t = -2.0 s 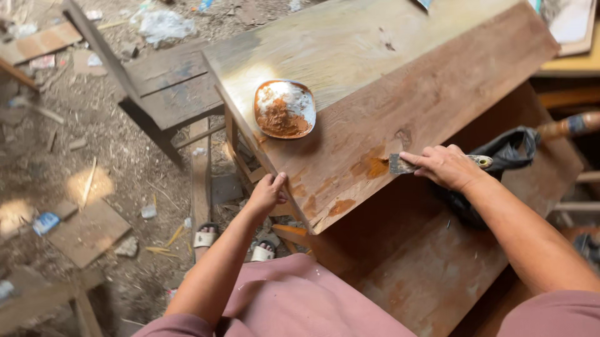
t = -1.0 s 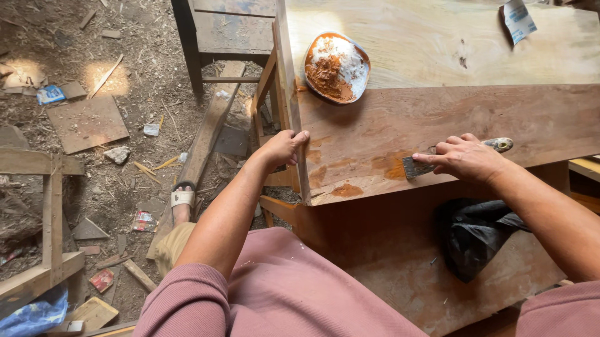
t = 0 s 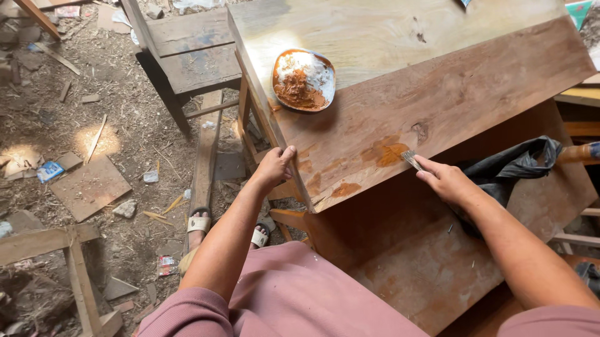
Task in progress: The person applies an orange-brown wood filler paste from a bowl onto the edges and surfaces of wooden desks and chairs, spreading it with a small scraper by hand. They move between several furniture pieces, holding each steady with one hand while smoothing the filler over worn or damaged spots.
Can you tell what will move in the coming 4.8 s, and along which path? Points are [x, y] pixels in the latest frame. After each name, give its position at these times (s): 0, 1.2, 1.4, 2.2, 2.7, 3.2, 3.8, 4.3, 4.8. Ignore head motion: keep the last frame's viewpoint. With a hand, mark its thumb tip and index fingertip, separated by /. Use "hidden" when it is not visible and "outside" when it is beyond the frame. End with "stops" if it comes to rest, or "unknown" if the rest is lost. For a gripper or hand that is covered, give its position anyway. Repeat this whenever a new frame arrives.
small metal scraper with a paint-stained handle: [437, 178] [417, 191] [403, 179] [409, 226] [361, 207] [376, 192] [370, 224] [367, 224] [378, 218]
left hand: [295, 145]/[294, 158] [296, 146]/[294, 156] [297, 150]/[294, 160] [301, 157]/[296, 166] [297, 155]/[292, 165] [301, 159]/[296, 166] [309, 163]/[304, 167] [306, 162]/[300, 167] [305, 161]/[298, 167]
right hand: [418, 173]/[416, 155] [406, 163]/[398, 163] [392, 154]/[391, 150] [409, 202]/[391, 205] [350, 192]/[358, 174] [364, 165]/[375, 160] [349, 189]/[352, 186] [345, 203]/[347, 193] [357, 198]/[358, 179]

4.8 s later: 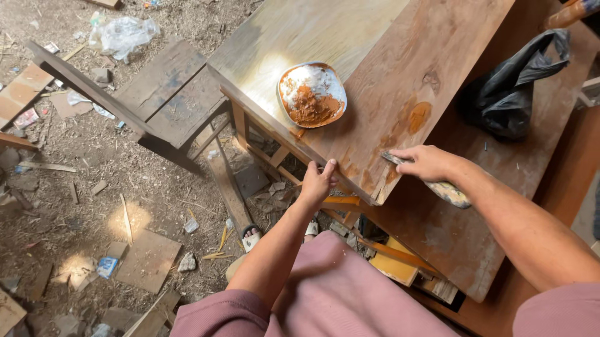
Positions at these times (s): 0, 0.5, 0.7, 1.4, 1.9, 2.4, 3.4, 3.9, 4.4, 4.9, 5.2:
small metal scraper with a paint-stained handle: [426, 179] [435, 203] [452, 187] [431, 181] [422, 163] [417, 189] [439, 164] [460, 175] [425, 180] [435, 184] [421, 190]
left hand: [334, 160]/[328, 166] [332, 158]/[326, 163] [340, 168]/[333, 169] [349, 180]/[340, 181] [352, 182]/[342, 182] stops
right hand: [398, 170]/[388, 151] [403, 192]/[394, 178] [433, 178]/[430, 155] [414, 176]/[411, 150] [407, 149]/[413, 131] [396, 176]/[397, 157] [416, 151]/[415, 136] [426, 163]/[417, 161] [416, 167]/[417, 144] [414, 171]/[414, 149] [403, 177]/[405, 155]

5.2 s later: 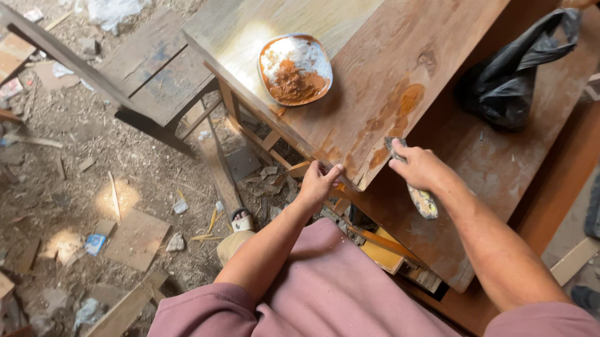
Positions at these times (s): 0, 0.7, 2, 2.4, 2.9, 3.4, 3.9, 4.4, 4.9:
small metal scraper with a paint-stained handle: [411, 178] [416, 168] [388, 206] [417, 192] [412, 203] [342, 140] [321, 142] [317, 152] [317, 159]
left hand: [342, 166]/[334, 167] [340, 165]/[331, 169] [345, 162]/[335, 164] [348, 161]/[337, 165] [343, 162]/[334, 164] [296, 128]/[272, 87] [296, 116]/[274, 44] stops
right hand: [393, 163]/[397, 140] [395, 156]/[395, 135] [374, 190]/[380, 164] [398, 176]/[400, 154] [387, 188]/[385, 166] [321, 117]/[320, 91] [308, 128]/[322, 98] [306, 131]/[323, 105] [305, 136]/[324, 115]

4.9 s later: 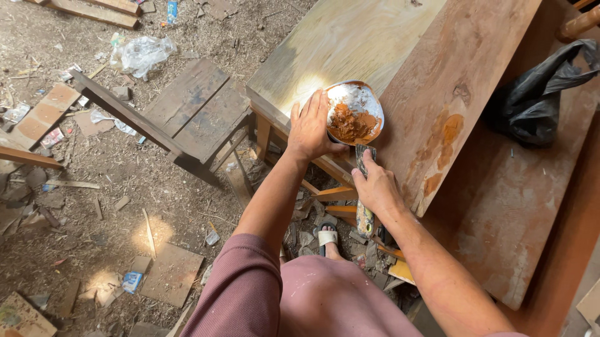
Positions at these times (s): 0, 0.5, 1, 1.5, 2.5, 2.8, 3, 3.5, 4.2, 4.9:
small metal scraper with a paint-stained handle: [366, 191] [415, 145] [401, 146] [403, 148] [397, 141] [396, 143] [398, 149] [463, 190] [442, 210] [449, 232]
left hand: [345, 151]/[322, 90] [349, 152]/[325, 91] [350, 152]/[326, 93] [351, 153]/[326, 91] [349, 154]/[324, 92] [347, 154]/[323, 91] [346, 153]/[322, 90] [336, 125]/[309, 82] [346, 180]/[350, 186] [364, 183]/[359, 190]
right hand: [355, 171]/[368, 150] [404, 125]/[399, 133] [387, 134]/[385, 144] [386, 143]/[377, 129] [379, 140]/[371, 138] [377, 138]/[369, 140] [379, 135]/[370, 141] [472, 163]/[452, 171] [448, 189]/[435, 196] [429, 216]/[427, 197]

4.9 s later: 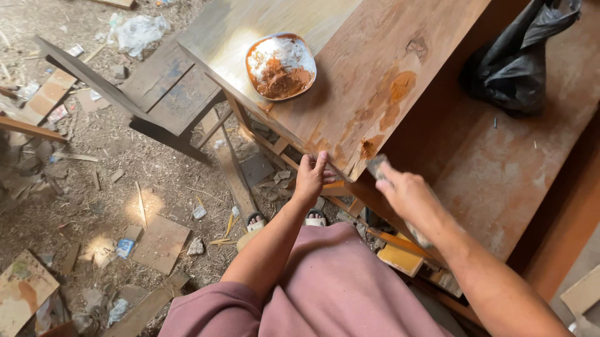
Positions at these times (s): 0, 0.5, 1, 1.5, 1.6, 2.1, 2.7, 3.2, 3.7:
small metal scraper with a paint-stained handle: [400, 200] [384, 190] [415, 224] [379, 193] [384, 195] [373, 207] [353, 215] [397, 213] [415, 175]
left hand: [323, 151]/[323, 159] [330, 155]/[328, 162] [337, 154]/[333, 162] [328, 155]/[330, 163] [327, 154]/[328, 163] [329, 154]/[331, 161] [314, 143]/[336, 158] [315, 160]/[341, 171] [352, 209]/[361, 217]
right hand: [379, 183]/[382, 164] [367, 168]/[376, 152] [392, 198]/[388, 184] [368, 190]/[364, 165] [372, 195]/[369, 170] [364, 180]/[377, 163] [348, 193]/[360, 178] [388, 190]/[377, 179] [401, 172]/[383, 156]

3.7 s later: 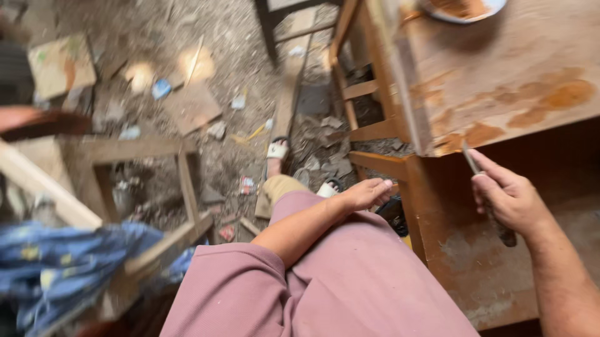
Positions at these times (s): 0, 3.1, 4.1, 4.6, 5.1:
small metal scraper with a paint-stained handle: [487, 192] hidden [439, 263] [488, 224] [521, 153]
left hand: [390, 182]/[390, 195] [296, 150]/[293, 151] [452, 155]/[447, 147] [431, 99]/[422, 96] [426, 107]/[421, 123]

